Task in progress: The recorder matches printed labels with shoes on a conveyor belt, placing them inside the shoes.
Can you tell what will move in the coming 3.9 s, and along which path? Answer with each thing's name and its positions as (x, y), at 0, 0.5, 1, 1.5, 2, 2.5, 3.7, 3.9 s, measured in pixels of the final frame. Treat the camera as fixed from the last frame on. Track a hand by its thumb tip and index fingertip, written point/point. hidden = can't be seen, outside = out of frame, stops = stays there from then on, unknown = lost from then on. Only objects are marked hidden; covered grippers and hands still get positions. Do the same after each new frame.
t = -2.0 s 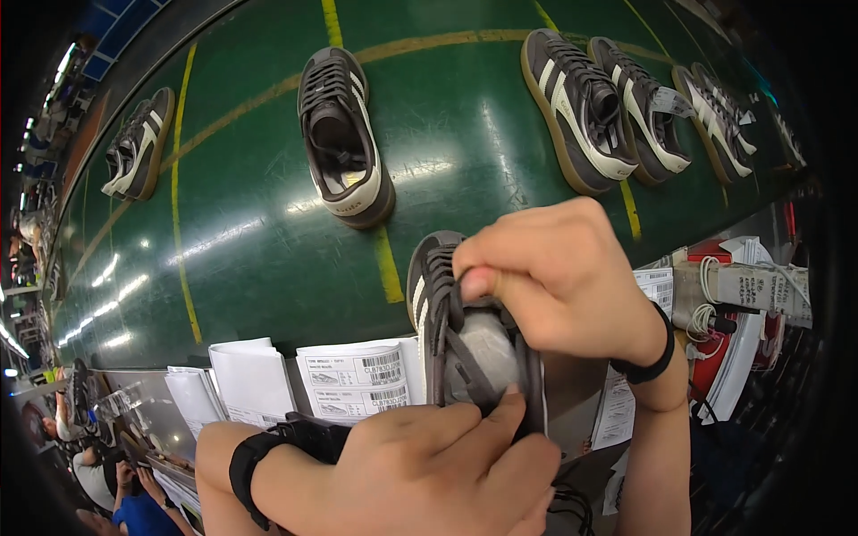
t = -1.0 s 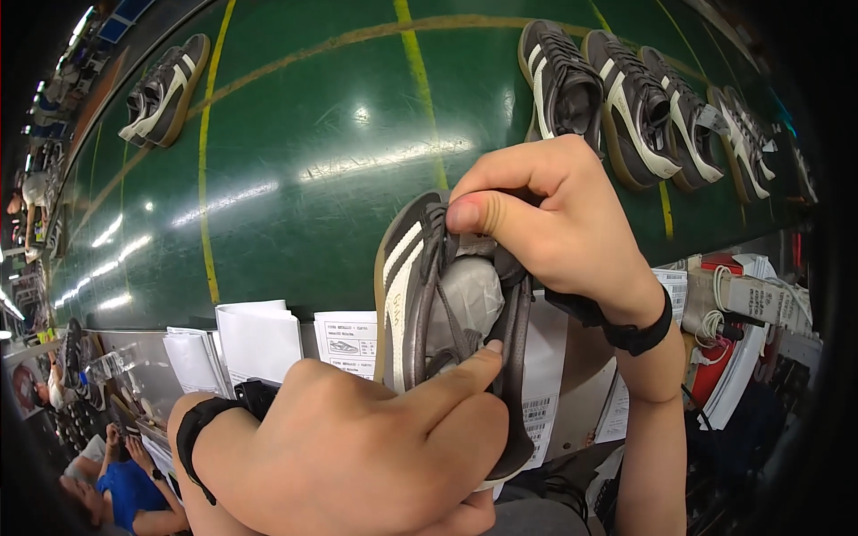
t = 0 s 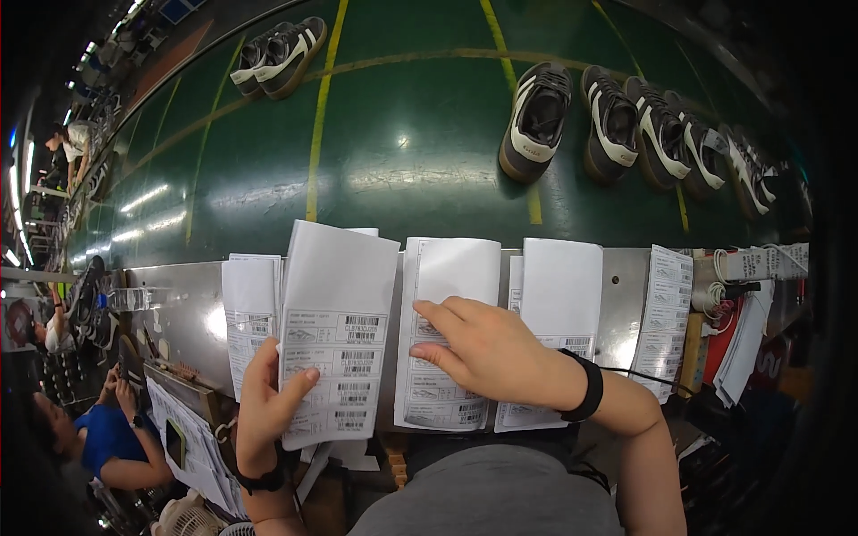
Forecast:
stack of barcode label sheets: (335, 332) (404, 283) (466, 271) (311, 270) (318, 317) (308, 311) stops
white barcode label sheet: (450, 328) (483, 342) (530, 363) (601, 390) stops
white barcode label: hidden (414, 331) (486, 325) (606, 314) (626, 104) (654, 115) stops
left hand: (315, 372)/(307, 346) (403, 408)/(395, 352) (460, 397)/(449, 342) (307, 340)/(293, 303) (332, 405)/(332, 378) unknown
right hand: (426, 352)/(428, 323) (502, 324)/(529, 275) (568, 313)/(604, 283) (695, 294)/(724, 284) (641, 111)/(683, 111) (570, 237)/(603, 173) (544, 476)/(551, 469) (539, 480)/(545, 473)

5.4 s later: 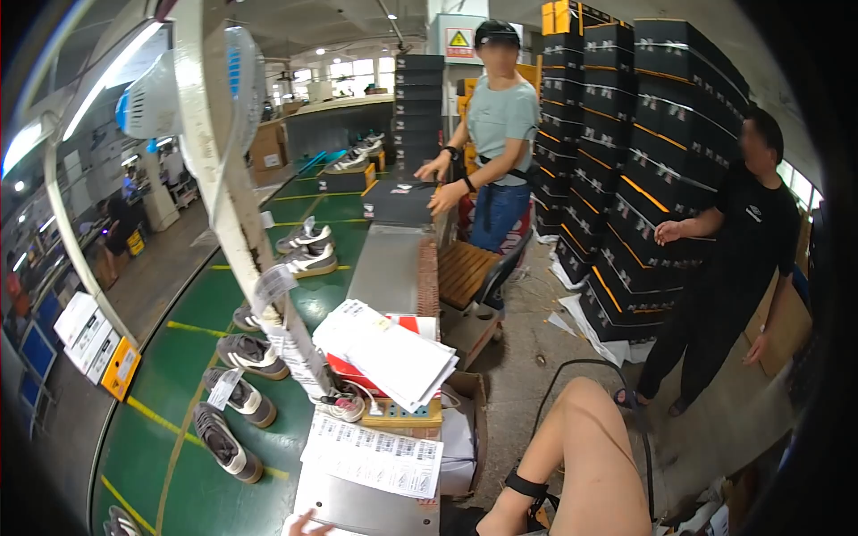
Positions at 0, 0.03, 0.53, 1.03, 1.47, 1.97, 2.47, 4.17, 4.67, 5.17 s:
grey sneaker with white stripes: (125, 523) (125, 523) (125, 523) (125, 523) outside (195, 514) outside (217, 486) (218, 483) (224, 480)
left hand: outside/(320, 528) outside/(303, 523) outside/(139, 526) outside (171, 532)/(167, 523) outside outside unknown
right hand: (520, 535)/(515, 529) (519, 534)/(514, 528) (512, 514)/(507, 507) (519, 519)/(514, 512) outside/(492, 533) (232, 525)/(232, 514) outside (214, 502)/(210, 500) (207, 493)/(208, 495) (212, 486)/(211, 486)

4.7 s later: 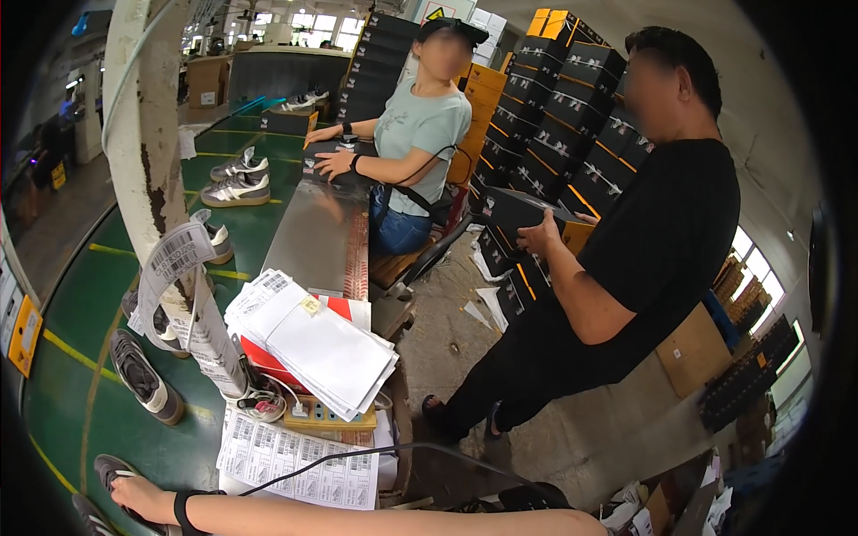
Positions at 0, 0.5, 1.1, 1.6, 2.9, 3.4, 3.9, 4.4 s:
grey sneaker with white stripes: (131, 490) (138, 487) (145, 480) (143, 475) (145, 458) (144, 452) (150, 500) (145, 493)
grey sneaker with white stripes: hidden hidden (114, 523) (114, 520) (111, 504) (110, 502) hidden hidden
right hand: (123, 500)/(124, 502) (126, 491)/(125, 492) (132, 479)/(127, 479) (129, 472)/(124, 472) (131, 452)/(126, 454) (131, 445)/(125, 445) (138, 514)/(129, 503) (138, 511)/(122, 496)

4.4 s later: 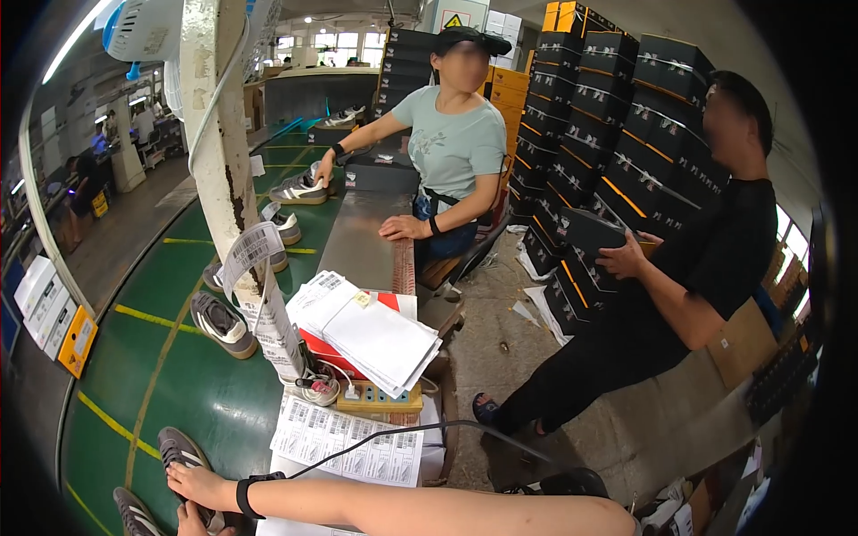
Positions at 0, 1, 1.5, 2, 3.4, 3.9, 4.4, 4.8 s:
grey sneaker with white stripes: (194, 476) (195, 483) (186, 464) (191, 455) hidden hidden outside (223, 531)
left hand: (231, 532)/(193, 501) outside/(203, 520) unknown

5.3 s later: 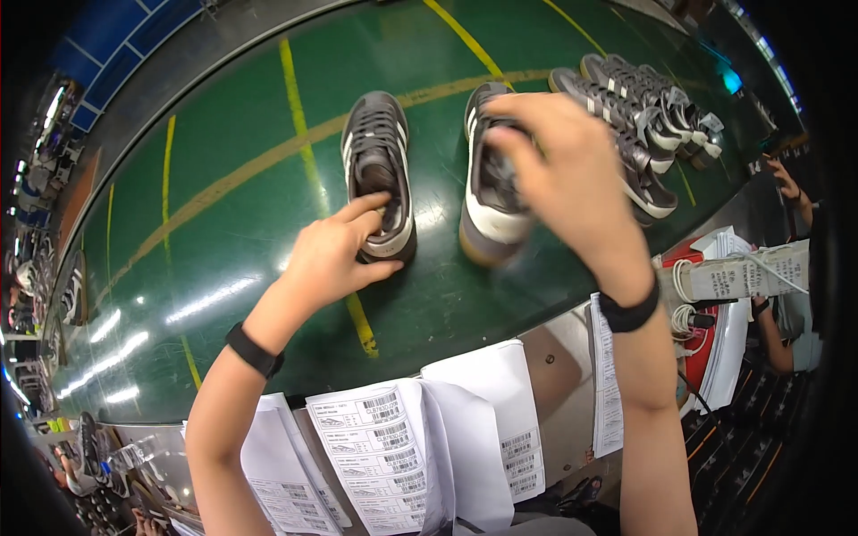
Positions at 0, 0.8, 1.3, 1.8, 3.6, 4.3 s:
grey sneaker with white stripes: (495, 174) (394, 191) (394, 191) (394, 191) (394, 191) hidden
grey sneaker with white stripes: (379, 174) (402, 354) (458, 190) (472, 188) (472, 188) hidden
stack of barcode label sheets: (284, 466) (284, 466) (284, 466) (264, 497) hidden hidden
white barcode label sheet: (463, 453) (463, 453) (463, 453) (391, 445) hidden hidden
left hand: (395, 270)/(376, 231) (421, 465)/(403, 436) (267, 494)/(244, 478) (277, 505)/(268, 492) unknown
right hand: (492, 149)/(492, 128) (434, 293)/(438, 247) (491, 240)/(492, 204) (420, 478)/(414, 462) (543, 514)/(547, 500) (599, 463)/(602, 453)

